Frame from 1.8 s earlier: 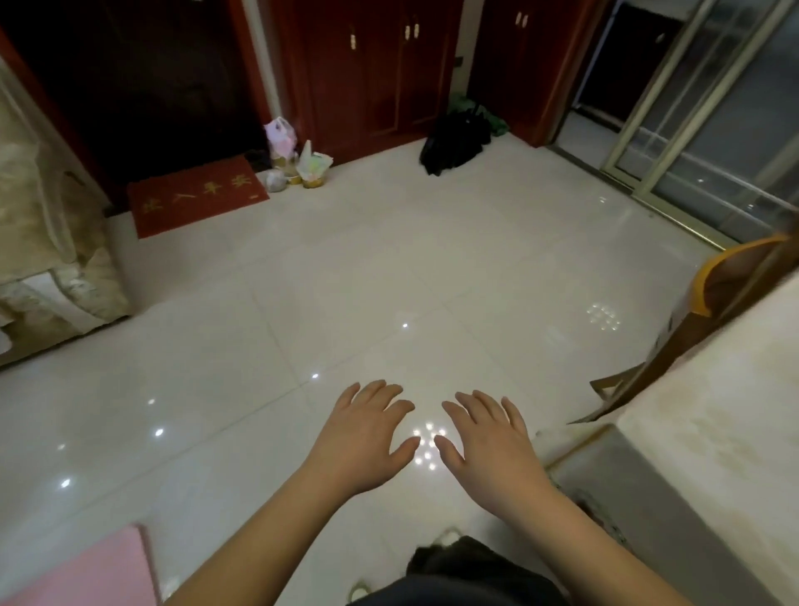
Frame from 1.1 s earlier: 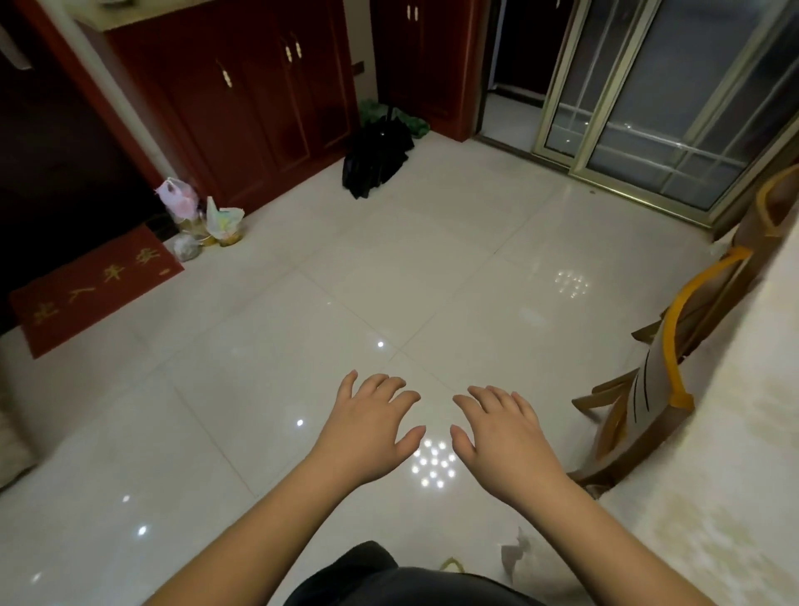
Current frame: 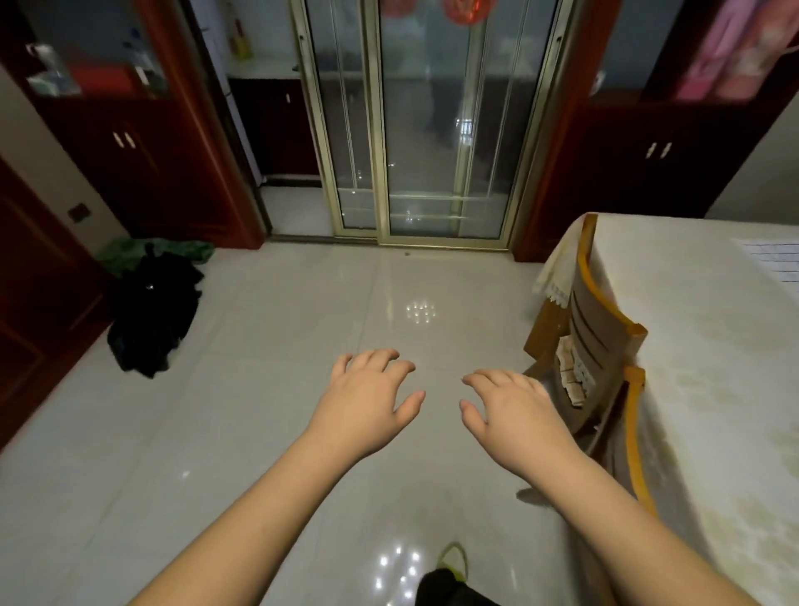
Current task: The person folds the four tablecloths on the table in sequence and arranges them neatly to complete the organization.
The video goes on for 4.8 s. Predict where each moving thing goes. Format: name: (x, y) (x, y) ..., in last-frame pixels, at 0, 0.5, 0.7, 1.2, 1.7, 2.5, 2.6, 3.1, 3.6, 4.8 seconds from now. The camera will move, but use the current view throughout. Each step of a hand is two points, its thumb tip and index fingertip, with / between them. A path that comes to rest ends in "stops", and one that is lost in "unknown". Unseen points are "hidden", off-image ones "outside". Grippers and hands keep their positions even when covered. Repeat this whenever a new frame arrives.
left hand: (425, 389)/(413, 364) (464, 236)/(457, 225) (453, 189)/(449, 180) (445, 131)/(446, 127) (500, 108)/(501, 108) (539, 74)/(544, 76) (544, 74)/(550, 74) (593, 86)/(600, 87) (667, 90)/(679, 92) (796, 141)/outside
right hand: (460, 395)/(460, 370) (488, 237)/(487, 228) (475, 192)/(475, 186) (463, 139)/(468, 138) (518, 113)/(522, 111) (548, 91)/(554, 94) (551, 90)/(557, 94) (597, 95)/(609, 98) (669, 99)/(682, 104) (787, 152)/outside

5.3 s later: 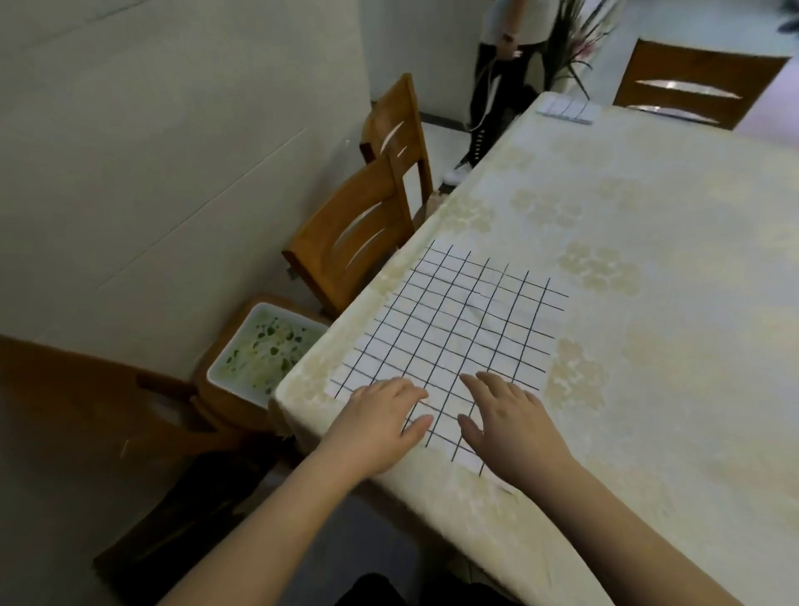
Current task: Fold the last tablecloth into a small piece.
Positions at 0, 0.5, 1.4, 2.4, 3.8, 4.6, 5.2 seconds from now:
white tablecloth with black grid pattern: (452, 347) (452, 347) (451, 343) (454, 331) (468, 389) (480, 393) (523, 415)
left hand: (431, 411)/(430, 385) (436, 347)/(448, 322) (406, 318)/(411, 316) (421, 287)/(419, 288) (371, 367)/(380, 360) (409, 359)/(412, 343) (530, 413)/(532, 401)
right hand: (457, 411)/(463, 369) (458, 360)/(473, 335) (499, 358)/(511, 353) (536, 348)/(537, 341) (513, 483)/(521, 455) (487, 478)/(502, 441) (519, 497)/(540, 464)

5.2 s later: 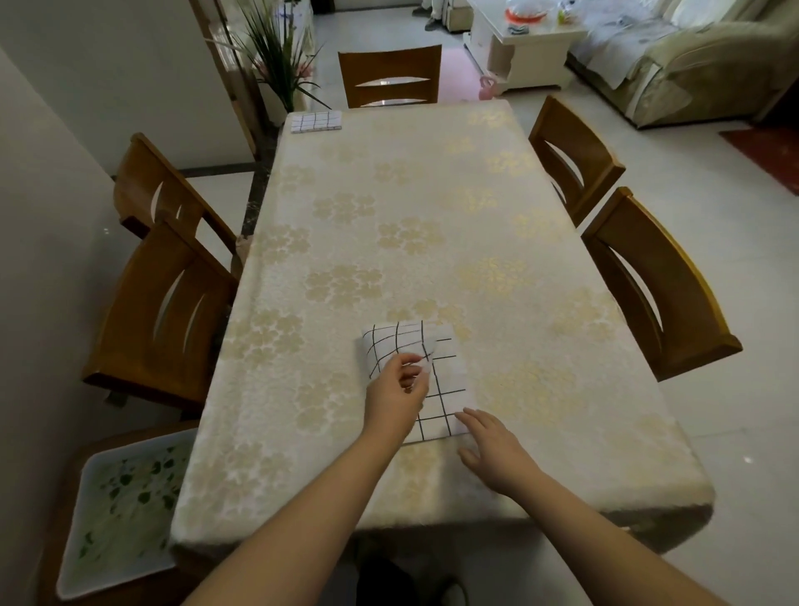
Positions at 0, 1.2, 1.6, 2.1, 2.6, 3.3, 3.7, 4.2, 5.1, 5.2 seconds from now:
white tablecloth with black grid pattern: (422, 377) (410, 384) (418, 385) (431, 379) (438, 382) (424, 386) (426, 388) (427, 396) stops
left hand: (425, 371)/(421, 360) (391, 435)/(389, 391) (378, 379)/(366, 362) (396, 350)/(396, 348) (423, 339)/(426, 336) (381, 347)/(374, 354) (367, 336)/(370, 333) (415, 391)/(414, 363) (389, 349)/(386, 343) (386, 348)/(383, 345)
right hand: (457, 443)/(456, 406) (419, 405)/(425, 391) (428, 373)/(426, 349) (440, 346)/(444, 321) (437, 329)/(453, 333) (448, 330)/(459, 343) (466, 343)/(475, 325) (427, 380)/(431, 357) (460, 344)/(467, 341) (459, 340)/(467, 339)

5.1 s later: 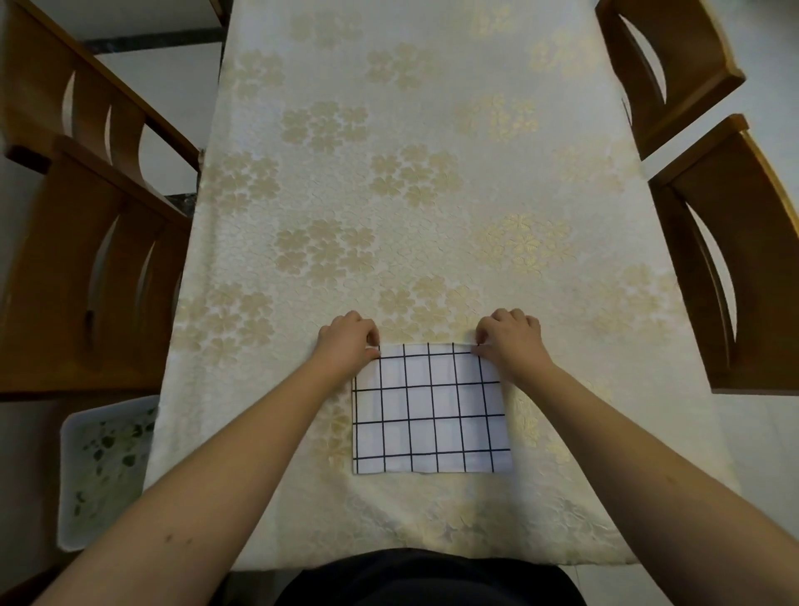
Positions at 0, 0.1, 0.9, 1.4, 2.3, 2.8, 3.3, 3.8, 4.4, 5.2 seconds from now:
white tablecloth with black grid pattern: (429, 409) (429, 407) (423, 408) (412, 409) (386, 420) (382, 418) (407, 422) (433, 395) stops
left hand: (380, 345)/(377, 337) (376, 345)/(373, 341) (355, 365)/(358, 367) (339, 358)/(349, 360) (367, 406)/(362, 389) (355, 401)/(364, 389) (383, 369)/(387, 368) (388, 359)/(383, 356) (400, 388)/(393, 356) (401, 377)/(402, 343)
right hand: (471, 343)/(480, 336) (471, 339)/(481, 337) (476, 377)/(483, 388) (476, 376)/(469, 378) (423, 410)/(411, 404) (414, 390)/(406, 394) (399, 393)/(409, 394) (467, 367)/(478, 361) (417, 387)/(427, 350) (454, 372)/(460, 347)

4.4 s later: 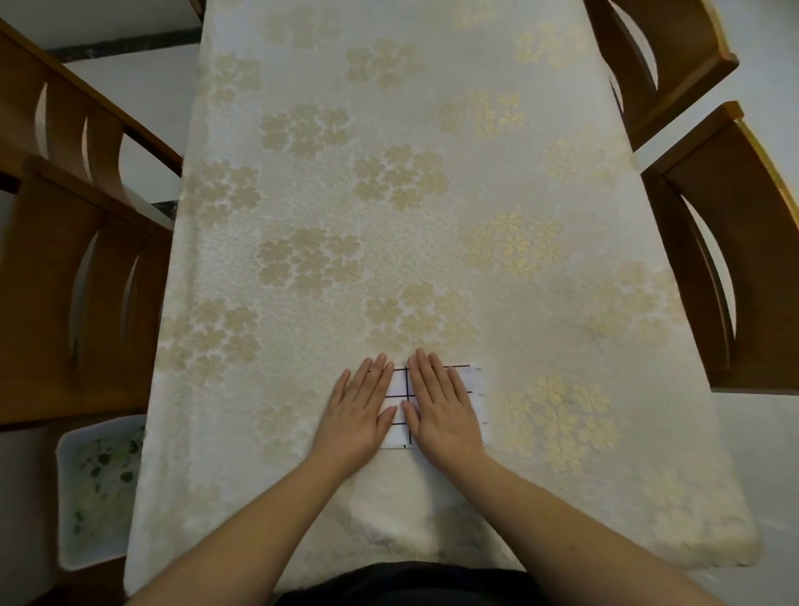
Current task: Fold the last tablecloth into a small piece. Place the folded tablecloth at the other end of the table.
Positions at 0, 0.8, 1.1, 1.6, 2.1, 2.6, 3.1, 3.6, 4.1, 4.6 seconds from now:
white tablecloth with black grid pattern: (418, 405) (422, 405) (418, 410) (417, 426) (467, 486) outside outside outside outside outside
left hand: (390, 400)/(383, 367) (391, 389)/(391, 354) (375, 384)/(378, 369) (353, 401)/(351, 390) (393, 449)/(397, 461) outside outside outside outside outside
right hand: (408, 399)/(417, 360) (445, 381)/(451, 355) (452, 388)/(455, 374) (478, 398)/(474, 403) (564, 490)/(547, 477) outside outside outside outside outside

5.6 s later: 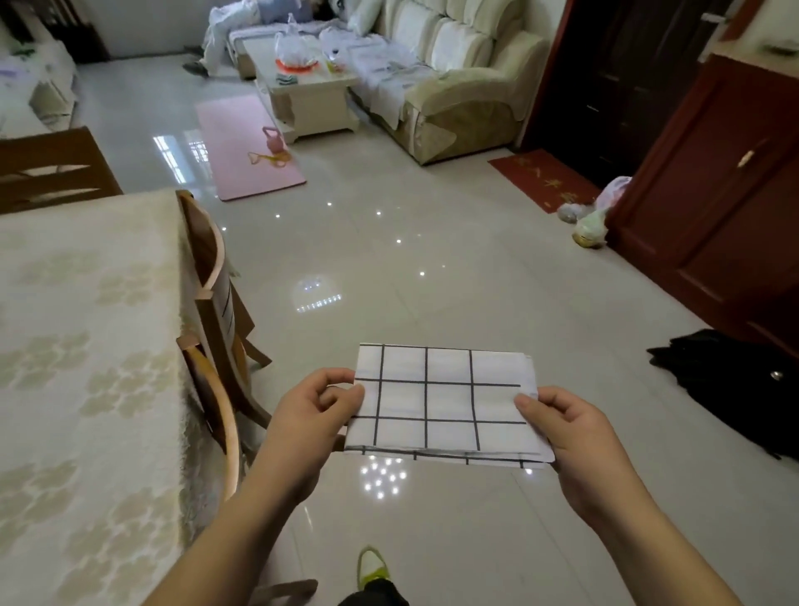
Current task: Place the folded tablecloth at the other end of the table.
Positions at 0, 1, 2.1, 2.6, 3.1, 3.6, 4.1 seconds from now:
white tablecloth with black grid pattern: (446, 404) (348, 196) (261, 116) (249, 85) (231, 66) (164, 57) (110, 51)
left hand: (362, 384)/(361, 371) (299, 188)/(295, 192) (219, 121)/(218, 120) (214, 88)/(212, 87) (200, 70)/(196, 67) (132, 62)/(128, 59) (79, 57)/(73, 57)
right hand: (519, 399)/(510, 407) (388, 189)/(386, 187) (288, 104)/(283, 100) (272, 76)/(267, 72) (253, 57)/(249, 56) (183, 46)/(182, 47) (126, 41)/(122, 41)

